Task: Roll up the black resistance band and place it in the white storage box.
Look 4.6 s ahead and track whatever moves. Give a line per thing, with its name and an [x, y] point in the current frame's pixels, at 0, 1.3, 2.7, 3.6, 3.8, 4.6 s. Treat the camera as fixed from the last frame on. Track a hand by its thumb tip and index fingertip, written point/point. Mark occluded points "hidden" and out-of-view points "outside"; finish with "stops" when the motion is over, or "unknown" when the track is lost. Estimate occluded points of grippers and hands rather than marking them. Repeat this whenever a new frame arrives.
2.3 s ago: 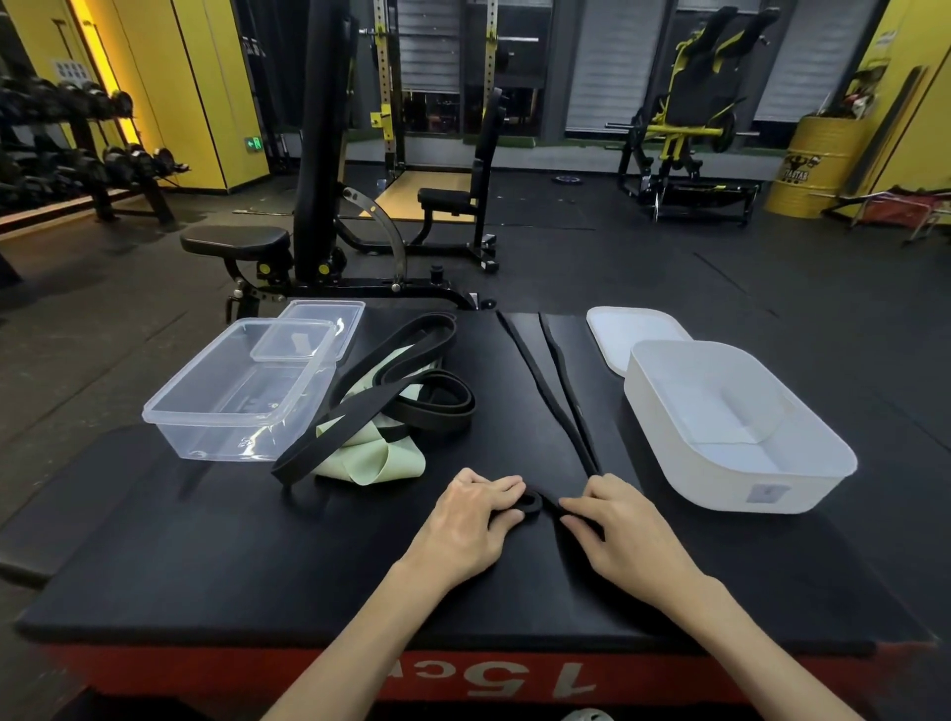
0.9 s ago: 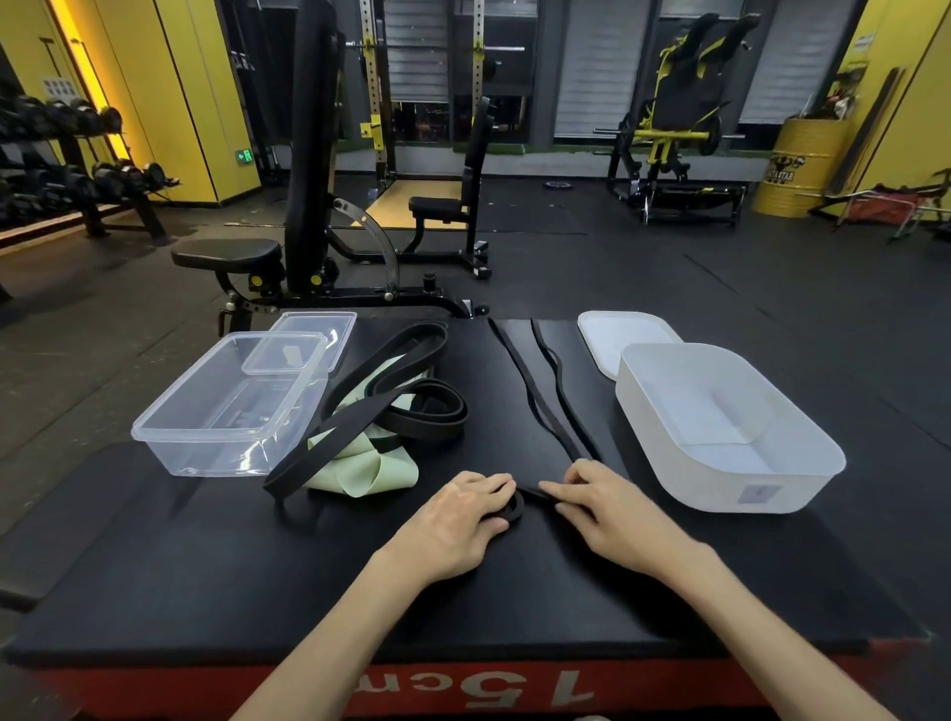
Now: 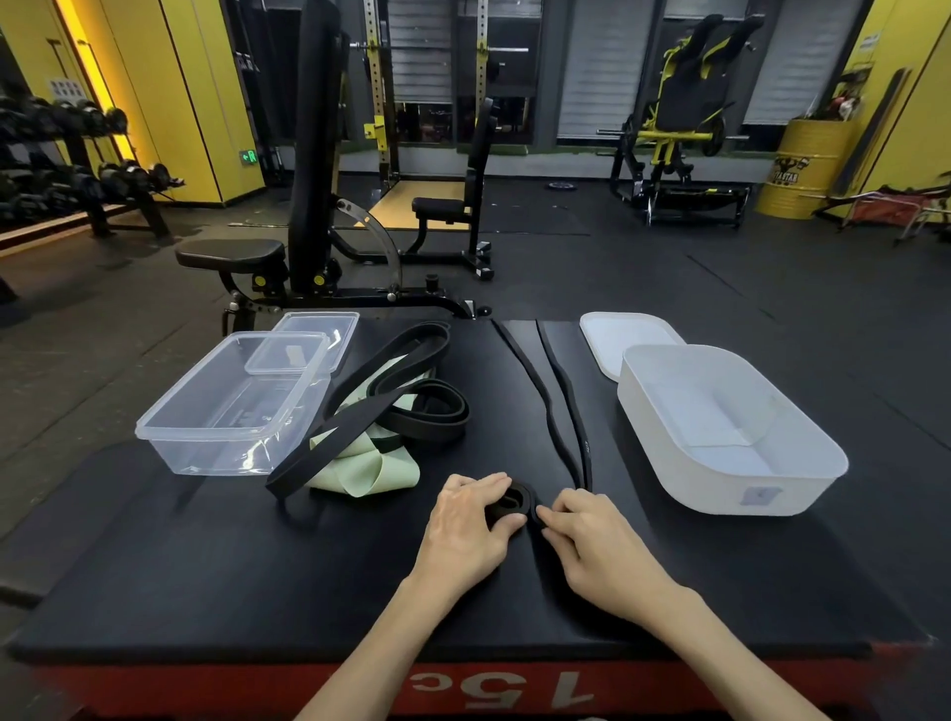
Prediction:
right hand: [546, 532]/[540, 533] [531, 515]/[518, 496] [561, 525]/[531, 494] [556, 522]/[528, 487] [551, 520]/[530, 495] [553, 519]/[537, 497]

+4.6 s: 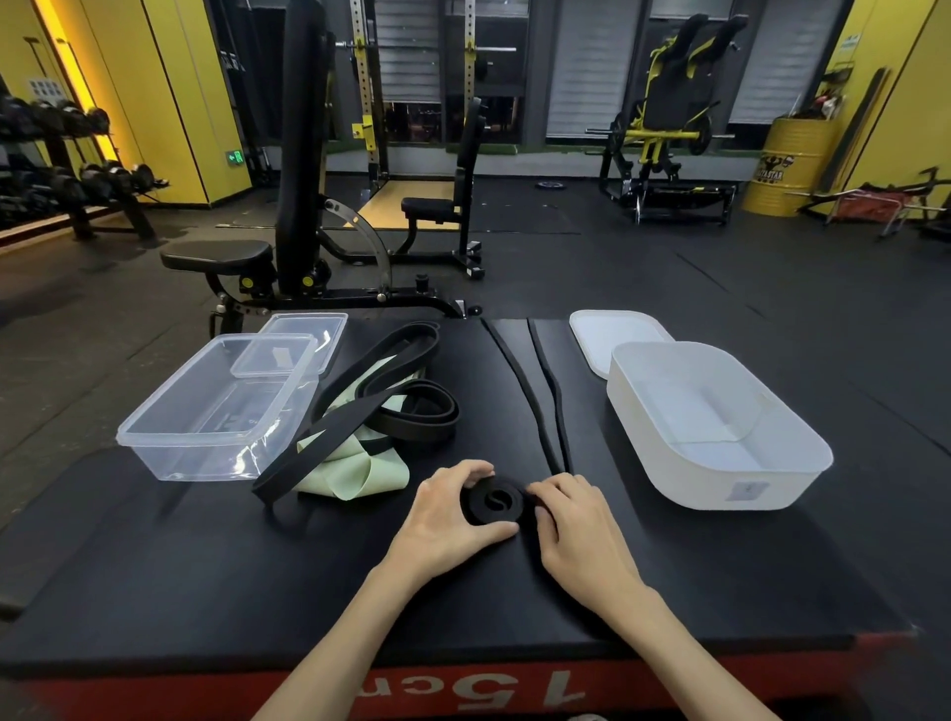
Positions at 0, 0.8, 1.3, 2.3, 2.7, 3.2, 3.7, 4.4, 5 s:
thin black resistance band: [499, 500] [505, 511] [506, 508] [501, 504] [506, 506] [507, 504] [509, 512] [519, 502] [517, 493]
left hand: [514, 525]/[496, 466] [514, 530]/[513, 475] [516, 533]/[498, 513] [519, 517]/[493, 497] [477, 507]/[499, 504] [490, 504]/[475, 520] [484, 498]/[470, 514] [520, 526]/[521, 478] [523, 511]/[515, 469]
right hand: [544, 517]/[527, 495] [540, 521]/[521, 497] [541, 519]/[522, 495] [528, 515]/[514, 493] [535, 494]/[513, 477] [540, 500]/[514, 479] [540, 513]/[525, 485] [545, 489]/[524, 474] [524, 512]/[529, 501]

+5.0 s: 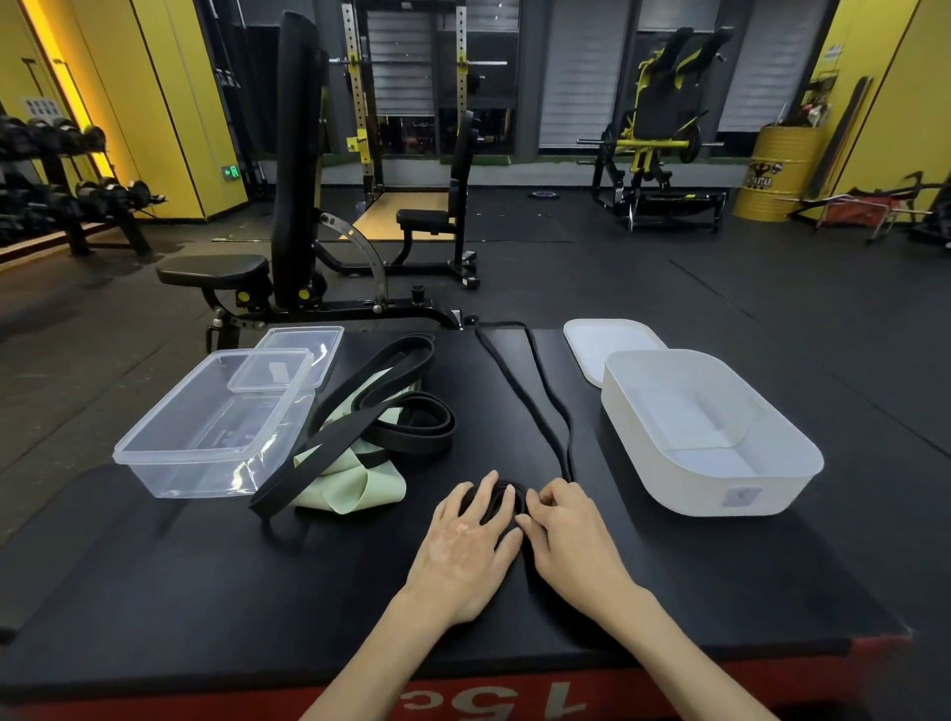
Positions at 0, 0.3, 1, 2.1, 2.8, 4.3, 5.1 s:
left hand: [519, 523]/[512, 480] [517, 529]/[502, 467] [515, 504]/[494, 455] [512, 520]/[517, 471] [506, 494]/[493, 455] [523, 521]/[534, 474] [509, 517]/[498, 464]
right hand: [521, 523]/[526, 512] [514, 506]/[508, 490] [526, 510]/[528, 521] [532, 515]/[513, 484] [526, 515]/[510, 498] [529, 531]/[516, 492] [510, 524]/[510, 489]

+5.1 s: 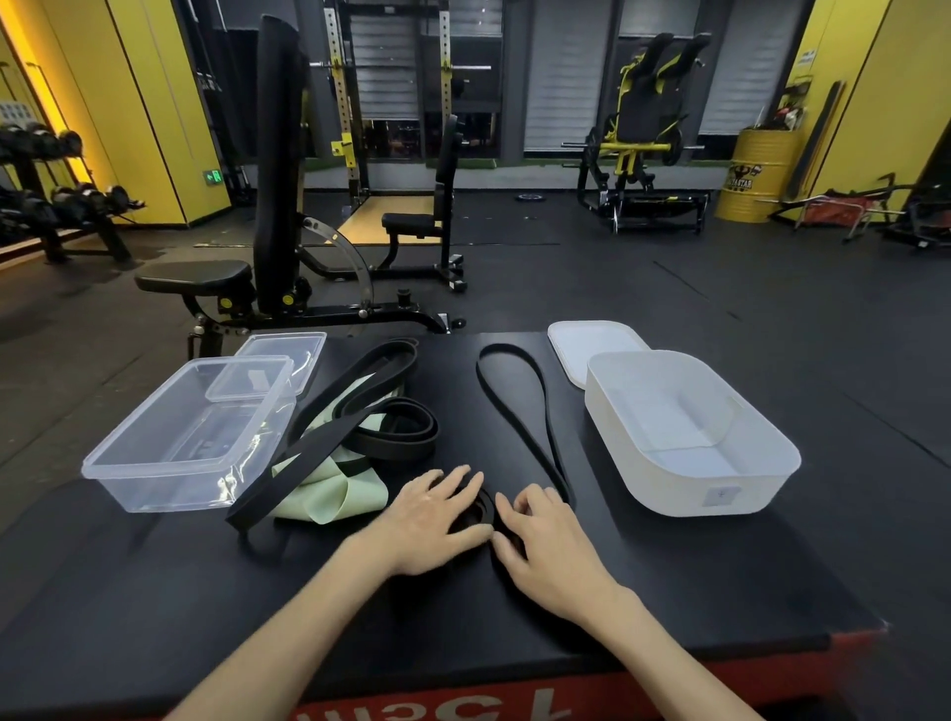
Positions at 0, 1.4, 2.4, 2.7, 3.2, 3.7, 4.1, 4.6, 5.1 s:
thin black resistance band: [481, 508] [498, 497] [501, 501] [491, 509] [501, 506] [507, 516] [504, 511] [499, 519] [499, 499]
left hand: [492, 523]/[481, 468] [505, 501]/[489, 457] [513, 499]/[489, 462] [503, 532]/[480, 454] [515, 517]/[497, 459] [505, 523]/[514, 474] [511, 522]/[511, 475] [512, 538]/[497, 471] [511, 498]/[489, 455]
right hand: [493, 529]/[493, 494] [524, 533]/[517, 514] [524, 528]/[518, 519] [530, 530]/[515, 509] [534, 538]/[530, 532] [537, 531]/[513, 496] [537, 538]/[528, 535] [528, 529]/[513, 502] [524, 509]/[514, 494]

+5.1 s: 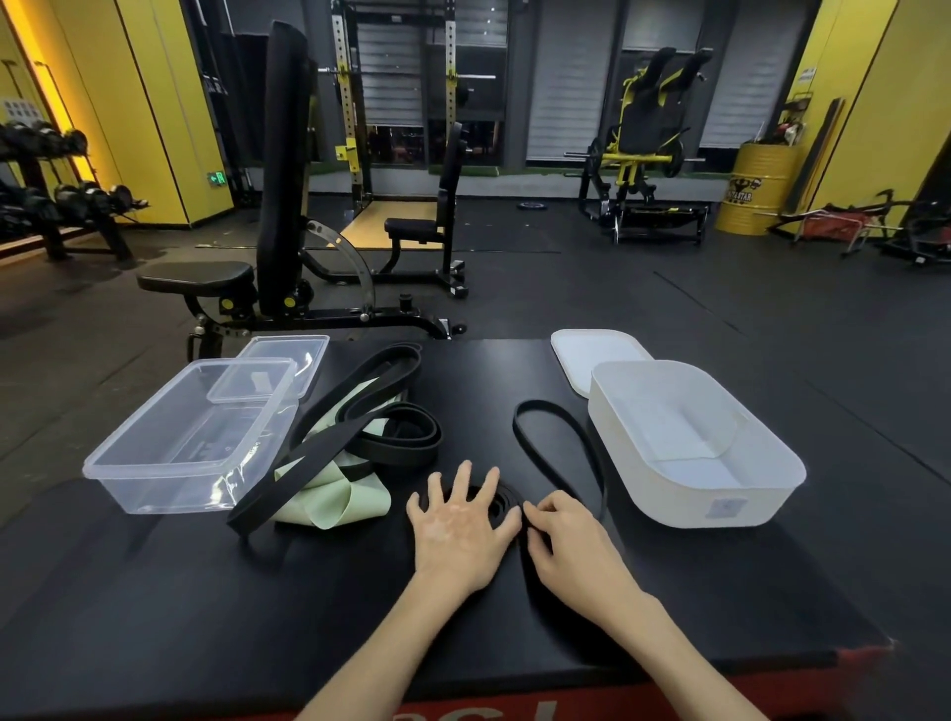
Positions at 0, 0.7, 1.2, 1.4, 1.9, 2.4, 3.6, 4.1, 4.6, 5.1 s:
left hand: [515, 506]/[493, 462] [513, 521]/[509, 471] [512, 524]/[498, 473] [521, 532]/[520, 467] [518, 508]/[500, 465] [513, 542]/[517, 474] [516, 525]/[509, 469] [510, 515]/[491, 464] [517, 512]/[512, 472] [521, 519]/[504, 465]
right hand: [527, 518]/[517, 502] [539, 520]/[529, 514] [540, 530]/[526, 503] stops

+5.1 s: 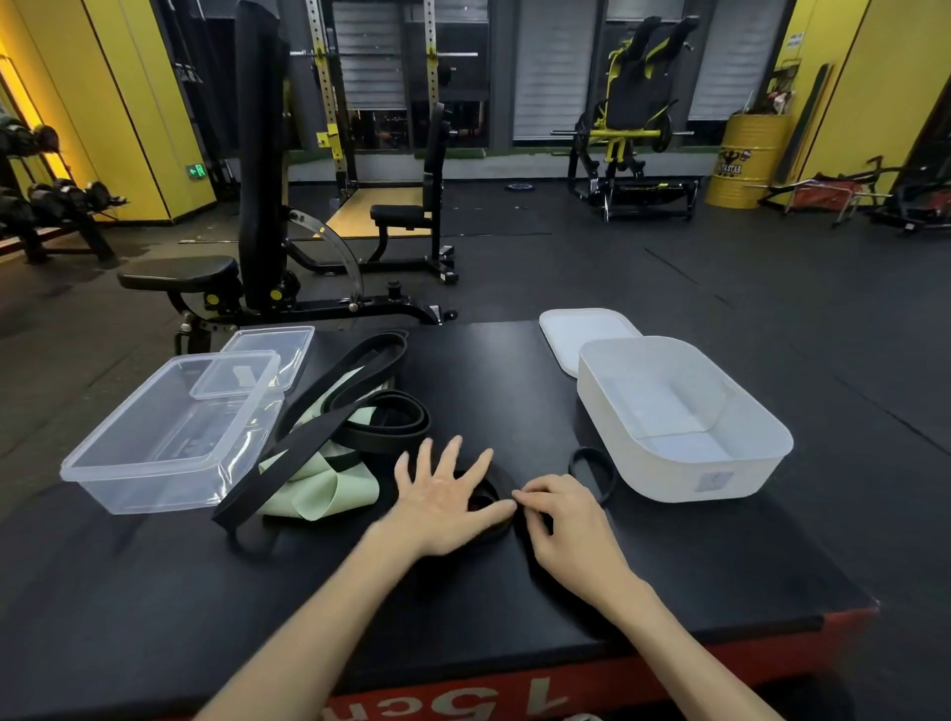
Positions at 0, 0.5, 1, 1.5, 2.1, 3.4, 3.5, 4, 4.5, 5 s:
thin black resistance band: [489, 498] [489, 495] [479, 502] [494, 484] [499, 487] [482, 496] [479, 497] [471, 493] [495, 482] [526, 477]
left hand: [510, 501]/[493, 448] [510, 492]/[490, 451] [490, 543]/[490, 455] [519, 493]/[483, 445] [511, 505]/[500, 453] [469, 528]/[471, 444] [468, 527]/[469, 445] [436, 476]/[426, 444] [455, 460]/[450, 452] [498, 469]/[478, 449]
right hand: [530, 513]/[511, 498] [531, 515]/[516, 495] [527, 514]/[513, 497] [543, 496]/[532, 488] [547, 497]/[530, 462] [504, 482]/[504, 473] [497, 478]/[496, 469] [506, 483]/[523, 466] [529, 464]/[545, 446] [550, 454]/[564, 432]

